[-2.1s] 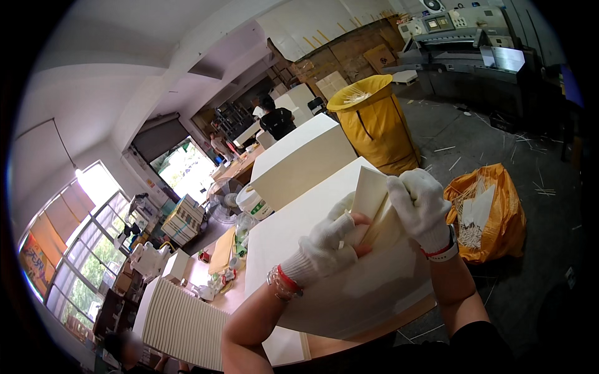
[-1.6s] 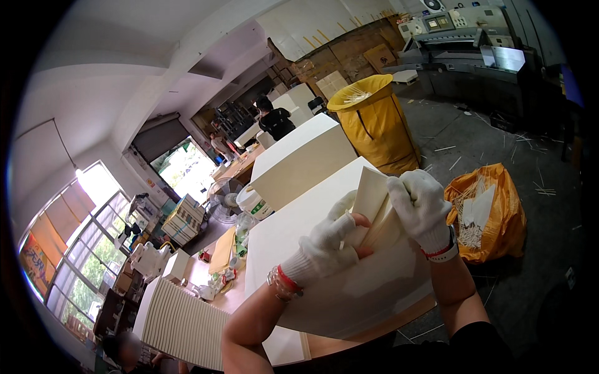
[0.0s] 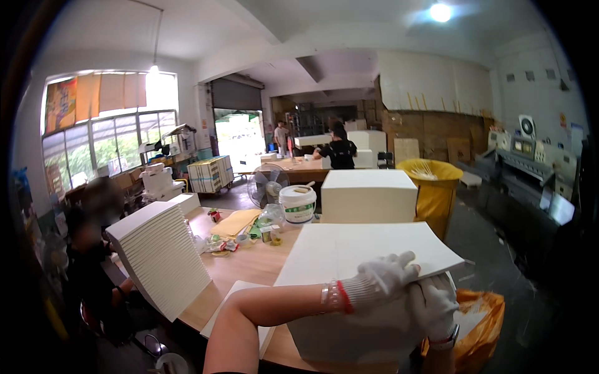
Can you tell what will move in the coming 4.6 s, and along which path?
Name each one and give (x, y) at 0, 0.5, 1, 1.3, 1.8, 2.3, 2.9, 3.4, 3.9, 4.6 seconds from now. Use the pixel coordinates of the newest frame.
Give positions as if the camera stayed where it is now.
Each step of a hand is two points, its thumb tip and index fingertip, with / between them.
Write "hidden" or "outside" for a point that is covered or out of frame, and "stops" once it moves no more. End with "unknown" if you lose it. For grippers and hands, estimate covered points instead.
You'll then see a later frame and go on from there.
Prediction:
batch of white paper sheets: (360, 251) (332, 170) (218, 192) (180, 217) (231, 283) (224, 300) (219, 299) (218, 299) (295, 332) (295, 332)
left hand: (404, 283)/(418, 260) (299, 170)/(301, 149) (185, 180)/(182, 170) (220, 259)/(211, 247) (249, 321)/(249, 308) (217, 342)/(217, 340) (210, 345)/(210, 340) (212, 345)/(211, 342) (205, 338)/(202, 330) (363, 297)/(375, 286)
right hand: (415, 287)/(416, 277) (286, 307)/(291, 290) (284, 303)/(285, 288) (235, 310)/(249, 285) (272, 333)/(278, 323) (266, 362)/(276, 349) (266, 365)/(268, 355) (264, 365)/(268, 356) (273, 372)/(277, 367) (452, 282)/(456, 288)

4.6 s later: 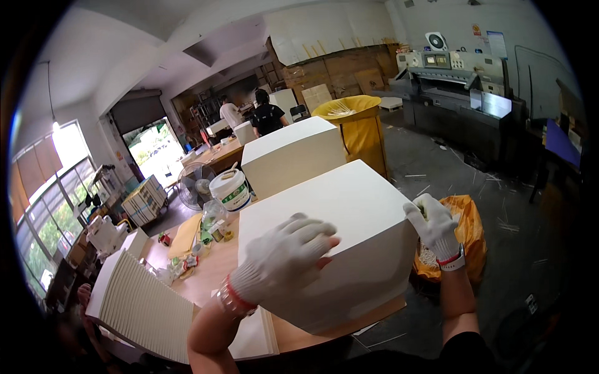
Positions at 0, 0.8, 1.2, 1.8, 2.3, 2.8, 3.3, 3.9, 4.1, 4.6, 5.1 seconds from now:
batch of white paper sheets: (323, 208) (313, 204) (313, 204) (305, 205) stops
left hand: (324, 260)/(329, 244) (354, 234)/(354, 228) (364, 241)/(356, 221) (362, 237)/(371, 209) (361, 239)/(371, 213) (363, 239)/(372, 214) (366, 238)/(374, 215) (364, 238)/(373, 214) (363, 234)/(373, 211) (365, 239)/(369, 217) (366, 238)/(371, 216)
right hand: (410, 205)/(417, 208) (389, 193)/(390, 181) (389, 194)/(392, 179) (389, 195)/(393, 177) (390, 194)/(391, 178) (389, 195)/(393, 177) (391, 190)/(391, 180) (392, 194)/(393, 178) stops

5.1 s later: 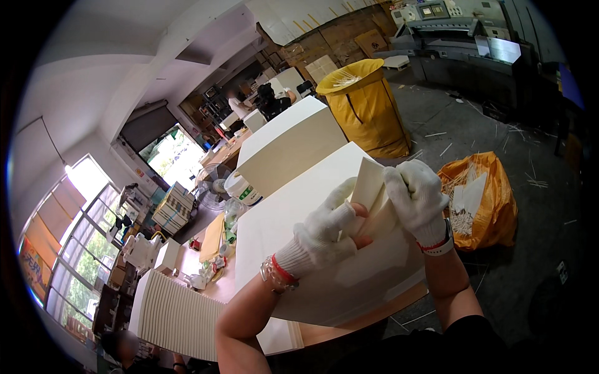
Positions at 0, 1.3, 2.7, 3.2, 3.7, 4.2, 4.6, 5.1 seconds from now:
batch of white paper sheets: (296, 208) (295, 217) (149, 274) (217, 298) (270, 301) (279, 309) (278, 312) (278, 314)
left hand: (362, 241)/(363, 217) (367, 233)/(362, 201) (182, 297)/(165, 294) (256, 294)/(232, 290) (254, 338)/(242, 331) (270, 353)/(266, 348) (269, 357)/(266, 352) (267, 357)/(265, 354)
right hand: (387, 189)/(385, 171) (369, 231)/(367, 223) (244, 320)/(237, 303) (278, 315)/(279, 307) (303, 319)/(303, 312) (315, 339)/(316, 325) (315, 347)/(311, 331) (313, 347)/(308, 333)

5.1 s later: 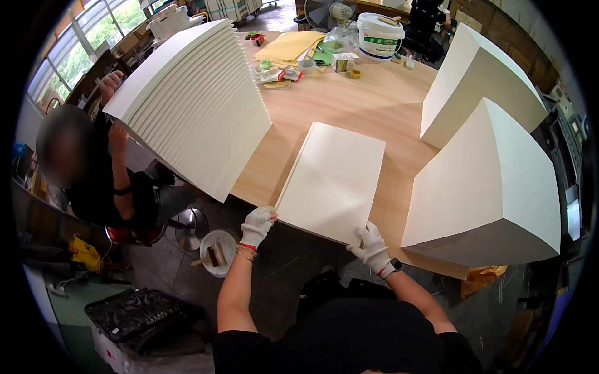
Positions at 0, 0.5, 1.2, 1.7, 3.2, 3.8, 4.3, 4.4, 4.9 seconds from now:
batch of white paper sheets: (334, 181) (333, 181) (345, 217) stops
batch of white paper sheets: (527, 171) (527, 171) (527, 171) (524, 164) (524, 154) stops
left hand: (274, 220)/(274, 215) (272, 219)/(273, 210) (506, 212)/(525, 213) (538, 221)/(542, 218) (530, 226)/(544, 217) stops
right hand: (349, 247)/(357, 230) (354, 251)/(360, 233) (557, 242)/(559, 237) (565, 216)/(560, 226) (556, 222)/(567, 218) stops

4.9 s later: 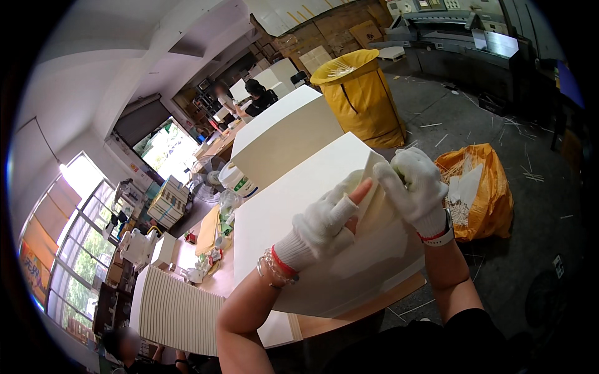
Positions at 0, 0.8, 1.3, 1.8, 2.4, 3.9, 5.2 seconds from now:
batch of white paper sheets: (295, 196) (298, 195) (297, 195) (295, 195) (292, 198) (156, 274) (272, 304)
left hand: (356, 232)/(367, 201) (361, 229)/(369, 202) (362, 230)/(369, 202) (355, 229)/(365, 209) (362, 228)/(369, 196) (187, 294)/(169, 293) (264, 347)/(261, 341)
right hand: (386, 178)/(385, 163) (387, 179)/(385, 162) (386, 177)/(386, 164) (386, 178)/(386, 164) (389, 182)/(391, 168) (247, 316)/(236, 291) (311, 337)/(305, 326)

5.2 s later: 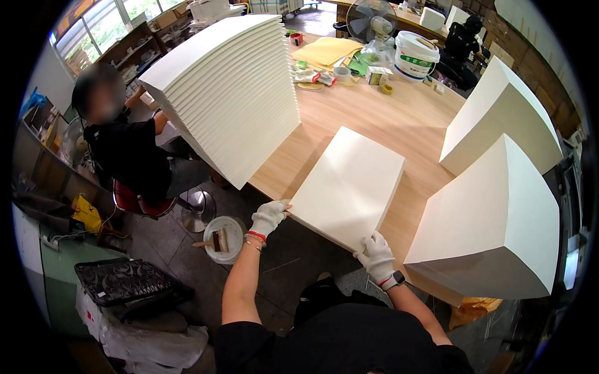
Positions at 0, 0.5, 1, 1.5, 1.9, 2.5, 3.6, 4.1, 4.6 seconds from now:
batch of white paper sheets: (348, 185) (348, 185) (468, 286) stops
batch of white paper sheets: (532, 210) (532, 210) (532, 210) (532, 210) (537, 200) stops
left hand: (288, 213)/(289, 204) (287, 214)/(287, 206) (373, 180)/(381, 160) (532, 269)/(539, 262) (533, 258)/(537, 256) (527, 270)/(540, 256) (529, 264)/(544, 256) (530, 266)/(544, 261) (532, 267)/(546, 262)
right hand: (355, 255)/(364, 242) (355, 255)/(363, 242) (509, 297)/(514, 287) (543, 279)/(547, 276) (560, 258)/(557, 265) (557, 263)/(563, 260) stops

